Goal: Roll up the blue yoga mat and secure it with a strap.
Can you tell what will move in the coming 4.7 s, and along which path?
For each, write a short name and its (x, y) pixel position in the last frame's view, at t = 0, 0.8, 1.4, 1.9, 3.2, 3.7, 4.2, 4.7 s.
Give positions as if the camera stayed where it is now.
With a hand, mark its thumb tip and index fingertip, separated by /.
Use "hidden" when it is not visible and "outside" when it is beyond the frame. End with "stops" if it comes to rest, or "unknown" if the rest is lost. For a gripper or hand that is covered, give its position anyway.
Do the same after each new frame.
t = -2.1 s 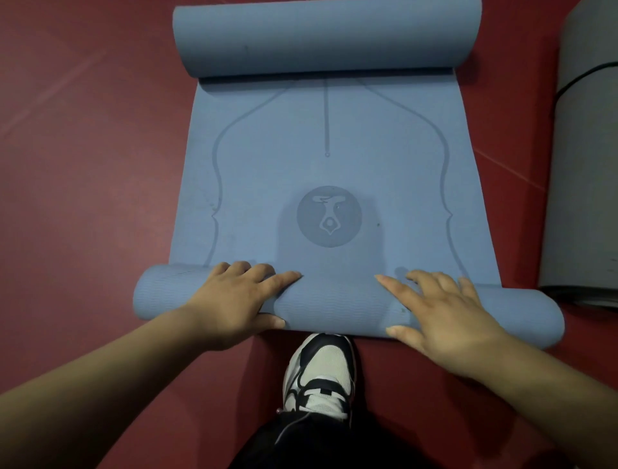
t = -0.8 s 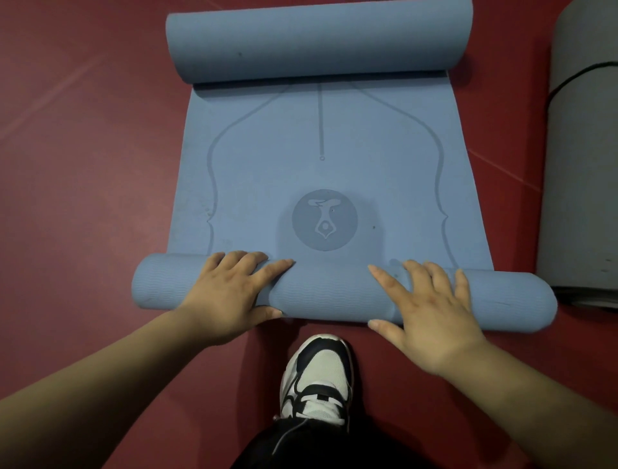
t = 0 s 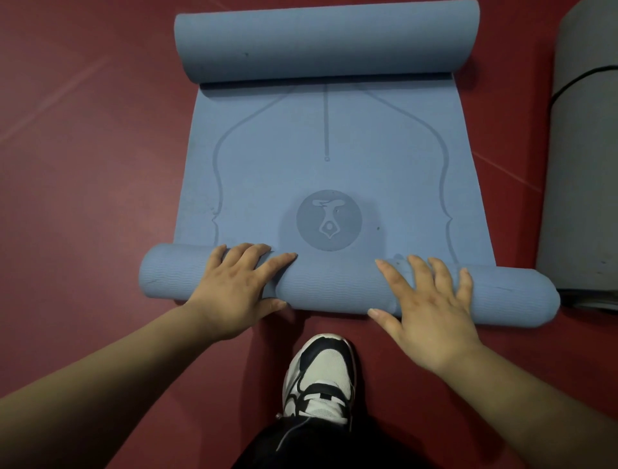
blue yoga mat: (330, 174) (324, 178) (308, 188) (306, 185) (306, 172) (307, 165) (307, 161) (307, 156)
left hand: (285, 301)/(287, 253) (272, 305)/(271, 261) (272, 328)/(276, 276) (275, 311)/(276, 261) (279, 292)/(276, 243) (283, 276)/(278, 231) (280, 265)/(279, 222) (280, 261)/(277, 217)
right hand: (370, 309)/(383, 266) (360, 311)/(371, 274) (354, 312)/(360, 261) (354, 308)/(361, 258) (361, 293)/(372, 249) (358, 286)/(373, 236) (354, 276)/(366, 222) (356, 258)/(365, 204)

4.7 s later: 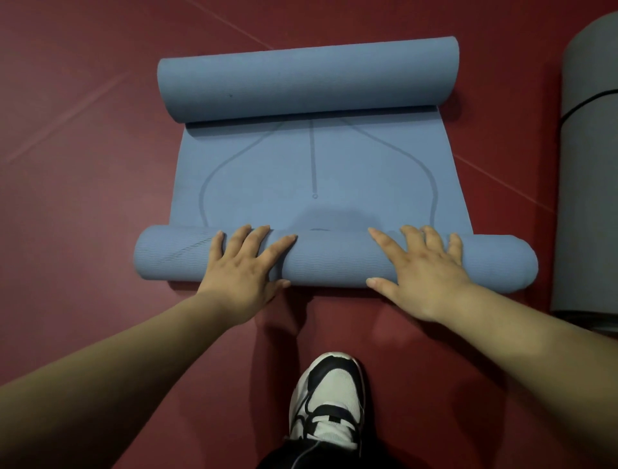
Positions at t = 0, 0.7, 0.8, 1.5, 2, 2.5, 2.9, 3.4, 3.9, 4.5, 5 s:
blue yoga mat: (319, 174) (320, 168) (320, 167) (331, 222) (334, 230) (335, 230) (334, 229) (334, 224) (333, 220) (333, 214) (333, 209)
left hand: (290, 278)/(288, 233) (288, 265)/(287, 214) (289, 262)/(288, 210) (301, 330)/(296, 278) (304, 342)/(301, 283) (306, 336)/(303, 278) (306, 335)/(305, 276) (305, 323)/(306, 262) (300, 316)/(300, 261) (301, 304)/(301, 250) (298, 291)/(301, 241)
right hand: (366, 276)/(376, 222) (359, 269)/(369, 208) (358, 268)/(367, 207) (378, 337)/(381, 276) (375, 350)/(380, 293) (372, 348)/(381, 285) (369, 329)/(382, 272) (369, 325)/(380, 267) (369, 324)/(378, 274) (370, 313)/(380, 262) (368, 303)/(382, 250)

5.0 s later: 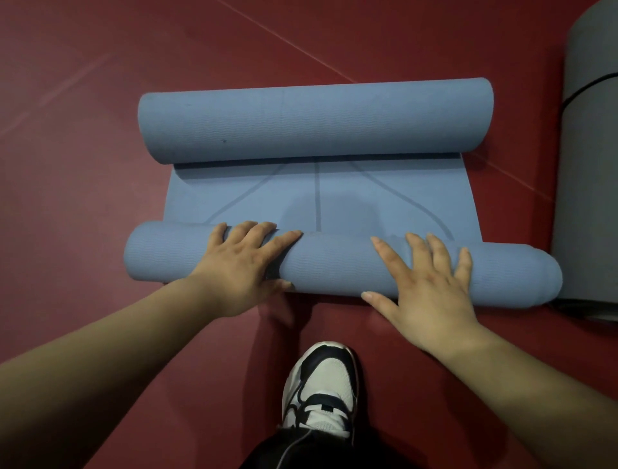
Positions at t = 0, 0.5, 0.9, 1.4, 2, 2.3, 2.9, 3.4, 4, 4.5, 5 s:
blue yoga mat: (326, 195) (327, 191) (327, 187) (325, 182) (328, 175) (327, 173) (332, 199) (334, 265) (333, 261) (337, 245) (336, 236)
left hand: (291, 280)/(294, 229) (287, 279)/(285, 228) (287, 272)/(281, 218) (289, 258)/(287, 204) (291, 241)/(291, 188) (290, 241)/(292, 186) (288, 272)/(292, 215) (298, 338)/(298, 272) (305, 307)/(290, 258) (305, 272)/(289, 219) (302, 264)/(286, 215)
right hand: (362, 292)/(377, 238) (363, 282)/(378, 231) (366, 260)/(381, 212) (363, 255)/(374, 204) (363, 240)/(366, 193) (354, 249)/(366, 188) (360, 274)/(368, 216) (374, 338)/(371, 271) (367, 297)/(377, 252) (362, 272)/(373, 231) (361, 254)/(375, 209)

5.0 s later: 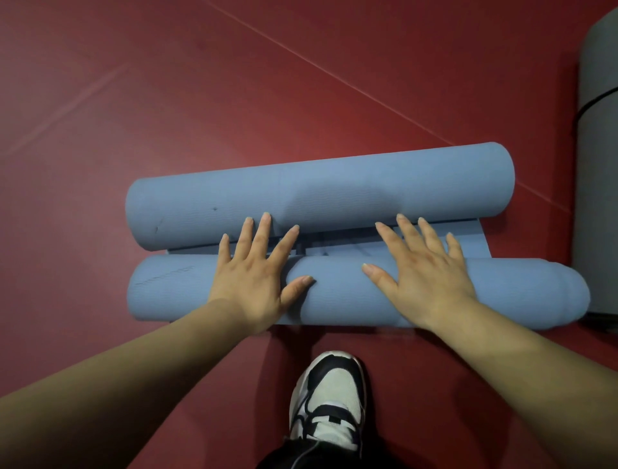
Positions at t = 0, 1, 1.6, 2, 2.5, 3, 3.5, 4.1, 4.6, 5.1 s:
blue yoga mat: (343, 246) (339, 223) (339, 216) (340, 216) (344, 278) (339, 269) (341, 256) (342, 249) (339, 240) (339, 232)
left hand: (309, 274)/(293, 224) (309, 240)/(292, 194) (303, 284)/(293, 209) (299, 285)/(295, 217) (302, 363)/(298, 281) (313, 298)/(299, 240) (306, 276)/(288, 224) (308, 282)/(289, 233) (308, 255)/(289, 206) (305, 291)/(302, 216)
right hand: (369, 264)/(383, 219) (357, 256)/(374, 204) (357, 276)/(364, 207) (362, 288)/(362, 222) (376, 364)/(369, 289) (359, 291)/(368, 237) (356, 270)/(368, 223) (349, 262)/(370, 214) (348, 289)/(361, 222) (352, 290)/(355, 221)

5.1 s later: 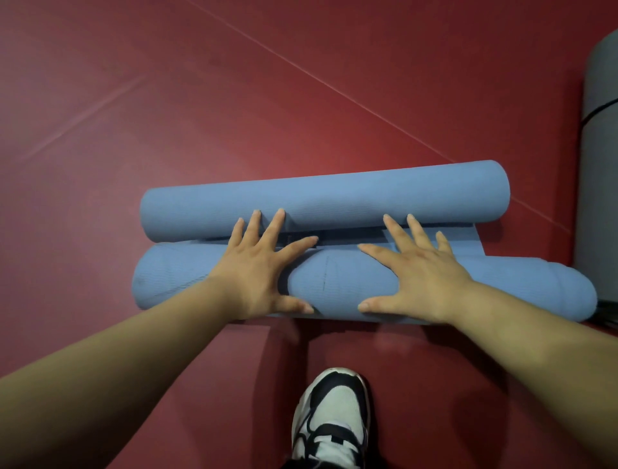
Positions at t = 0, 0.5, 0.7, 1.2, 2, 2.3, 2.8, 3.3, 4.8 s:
blue yoga mat: (348, 249) (350, 253) (352, 286) (355, 297) (355, 282) (355, 276) (354, 268) (352, 262) (328, 304)
left hand: (313, 307)/(311, 232) (304, 317)/(310, 243) (303, 353)/(312, 274) (323, 327)/(317, 267) (326, 288)/(305, 235) (326, 276)/(303, 221) (322, 278)/(303, 221) (324, 279)/(307, 216) (297, 335)/(291, 272)
right hand: (359, 308)/(363, 238) (370, 329)/(369, 256) (378, 367)/(373, 290) (372, 319)/(377, 261) (369, 290)/(381, 240) (368, 286)/(378, 239) (365, 265)/(383, 219) (357, 274)/(367, 220) (328, 334)/(326, 265)

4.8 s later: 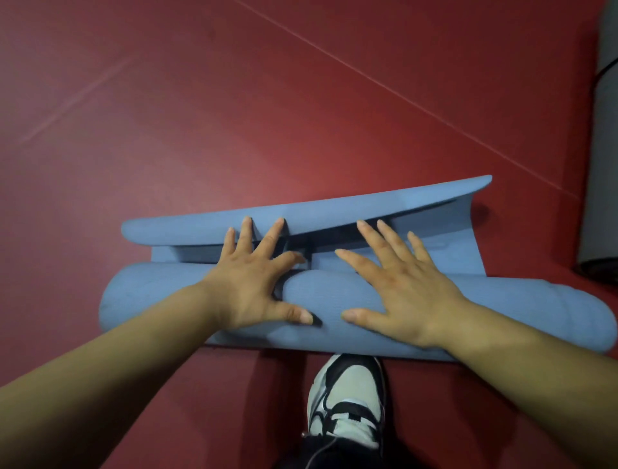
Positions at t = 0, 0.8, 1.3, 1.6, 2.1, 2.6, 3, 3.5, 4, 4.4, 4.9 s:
blue yoga mat: (343, 284) (340, 269) (342, 256) (347, 260) (347, 249) (347, 245) (346, 250) (344, 267) (329, 275) (313, 273) hidden
left hand: (313, 316)/(303, 253) (311, 271)/(291, 213) (311, 240)/(293, 190) (311, 266)/(294, 218) (311, 230)/(290, 181) (309, 218)/(289, 177) (305, 226)/(281, 188) (304, 255)/(281, 230) (223, 264)/(144, 269) (243, 236)/(151, 231) unknown
right hand: (345, 314)/(340, 245) (356, 255)/(365, 209) (361, 249)/(377, 205) (359, 238)/(380, 189) (361, 245)/(383, 196) (360, 234)/(387, 186) (350, 258)/(374, 188) (343, 306)/(351, 213) (286, 269)/(314, 235) (289, 271)/(295, 201) unknown

